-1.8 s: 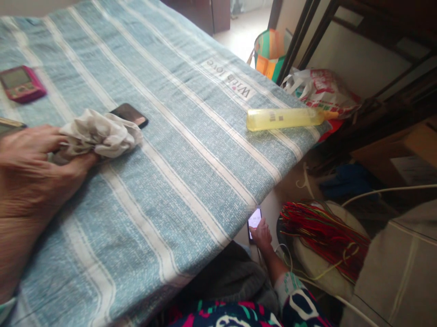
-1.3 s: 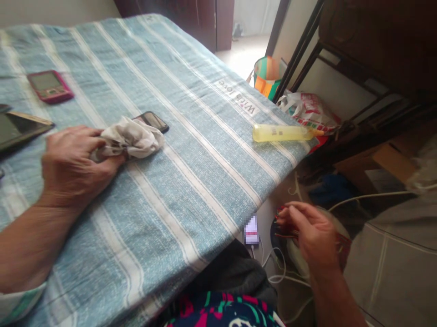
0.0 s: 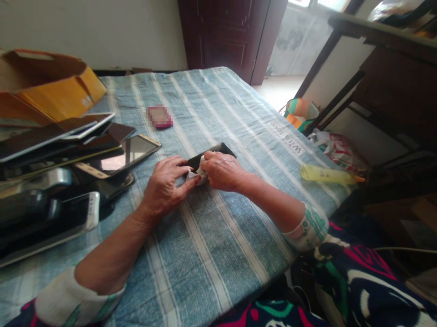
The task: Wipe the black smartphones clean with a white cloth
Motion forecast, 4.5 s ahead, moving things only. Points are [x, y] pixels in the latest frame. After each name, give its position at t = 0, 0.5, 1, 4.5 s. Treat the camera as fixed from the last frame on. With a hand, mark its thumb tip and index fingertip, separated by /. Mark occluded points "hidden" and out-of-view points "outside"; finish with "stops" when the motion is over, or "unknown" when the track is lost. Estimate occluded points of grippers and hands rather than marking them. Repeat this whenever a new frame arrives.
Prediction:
white cloth: [199, 173] [189, 172] [194, 169] [219, 162]
left hand: [197, 177]/[196, 173] [194, 176]/[189, 165] [198, 179]/[190, 161] unknown
right hand: [207, 174]/[204, 174] [194, 183]/[193, 179] [203, 172]/[200, 175] [229, 167]/[217, 171]

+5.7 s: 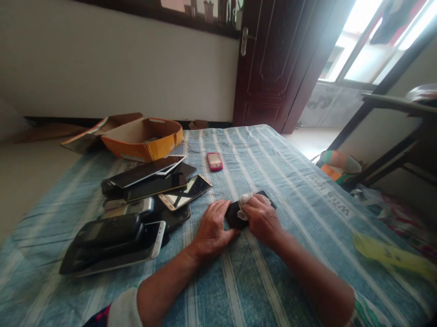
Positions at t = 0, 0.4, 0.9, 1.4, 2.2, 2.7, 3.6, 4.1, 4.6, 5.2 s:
white cloth: [244, 205] [245, 201] [246, 210] [240, 208] [266, 198] [255, 201] [252, 202] [262, 200] [247, 206] [272, 190]
black smartphone: [249, 209] [249, 209] [251, 208] [251, 207] [245, 210] [241, 211] [256, 213] [248, 219] [256, 210] [251, 214]
left hand: [235, 228]/[234, 204] [234, 228]/[233, 202] [227, 229]/[232, 201] [221, 221]/[230, 200] [238, 225]/[228, 202] [236, 228]/[228, 206] [235, 226]/[240, 213] [231, 231]/[237, 205] [232, 231]/[233, 202] [236, 229]/[237, 201]
right hand: [246, 209]/[242, 215] [247, 207]/[238, 205] [240, 220]/[231, 218] [228, 226]/[221, 224] [266, 205]/[255, 195] [259, 207]/[245, 203] [248, 213]/[238, 210] [263, 207]/[251, 203] [242, 227]/[229, 225] [276, 194]/[266, 186]

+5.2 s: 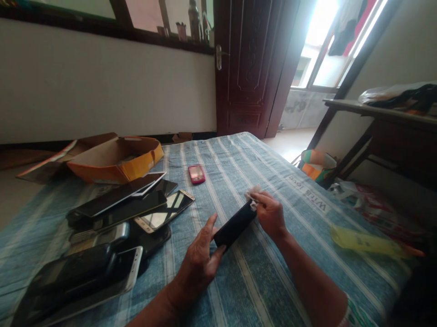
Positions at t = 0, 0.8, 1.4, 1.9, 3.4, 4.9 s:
white cloth: [253, 198] [252, 198] [210, 208] [217, 202] [236, 215] [240, 216]
black smartphone: [234, 226] [233, 220] [217, 228] [228, 221] [225, 211] [230, 206]
left hand: [220, 244]/[217, 215] [219, 238]/[223, 219] [206, 219]/[207, 201] [213, 202]/[212, 193] [216, 201]/[214, 195] [221, 201]/[218, 198]
right hand: [258, 202]/[247, 195] [254, 200]/[248, 191] [214, 210]/[203, 214] [224, 207]/[208, 206] [235, 210]/[228, 213] [240, 212]/[239, 216]

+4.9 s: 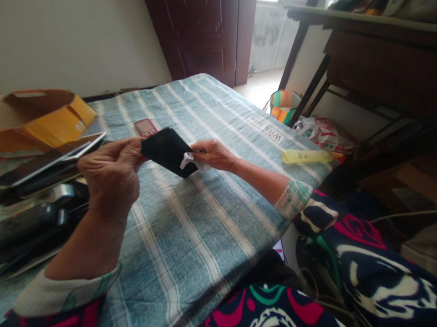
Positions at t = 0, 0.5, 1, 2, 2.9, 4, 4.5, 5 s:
white cloth: [189, 161] [187, 153] [182, 155] [160, 150] [168, 148] [152, 157] [145, 160] [155, 159]
black smartphone: [169, 151] [176, 154] [169, 159] [166, 161] [159, 166] [167, 160] stops
left hand: [146, 143]/[144, 141] [154, 158]/[153, 158] [152, 168]/[152, 164] [145, 163]/[156, 167] stops
right hand: [188, 157]/[188, 161] [193, 146]/[194, 150] [184, 146]/[187, 152] [163, 160]/[152, 154] [174, 161]/[157, 152] [153, 158]/[151, 165] [144, 162]/[138, 161] [158, 158]/[156, 164]

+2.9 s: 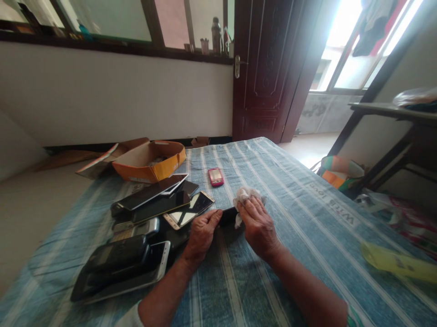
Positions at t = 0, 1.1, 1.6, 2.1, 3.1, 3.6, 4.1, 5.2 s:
white cloth: [244, 201] [233, 208] [229, 211] [233, 209] [258, 200] [237, 207] [262, 201] [269, 201]
black smartphone: [232, 216] [242, 213] [242, 213] [243, 211] [239, 213] [242, 210] [240, 211] [251, 213]
left hand: [223, 211]/[227, 214] [224, 212]/[228, 216] [224, 212]/[228, 215] [223, 211]/[227, 213] [222, 211]/[225, 215] [223, 210]/[226, 214] [222, 210]/[225, 213] [235, 216]/[237, 218]
right hand: [246, 215]/[235, 202] [236, 211]/[229, 215] [229, 213]/[222, 209] [238, 210]/[231, 214] [257, 200]/[252, 204] [238, 211]/[231, 211] [265, 198]/[258, 199] [268, 197]/[270, 202]

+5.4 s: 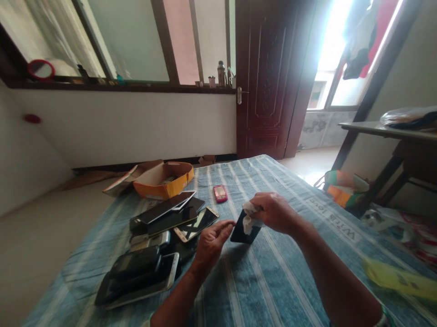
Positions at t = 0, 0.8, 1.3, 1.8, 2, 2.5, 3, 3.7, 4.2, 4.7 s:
white cloth: [250, 216] [232, 216] [235, 214] [252, 209] [245, 208] [239, 209] [243, 208] [244, 228] [259, 224] [249, 227]
black smartphone: [244, 229] [233, 234] [233, 233] [237, 226] [237, 227] [234, 231] [236, 229] [235, 224] [248, 222] [254, 225]
left hand: [233, 226]/[236, 224] [234, 220]/[237, 214] [233, 220]/[235, 215] [231, 218]/[233, 214] [232, 219]/[233, 215] [233, 215]/[238, 213] [233, 216]/[237, 215] [226, 214]/[228, 211] [237, 226]/[241, 224] [240, 227]/[243, 225]
right hand: [254, 212]/[256, 218] [233, 217]/[229, 218] [238, 218]/[234, 212] [258, 209]/[247, 204] [253, 211]/[242, 202] [241, 216]/[233, 207] [246, 215]/[237, 206] [243, 226]/[244, 227] [261, 219]/[261, 224] [252, 224]/[249, 228]

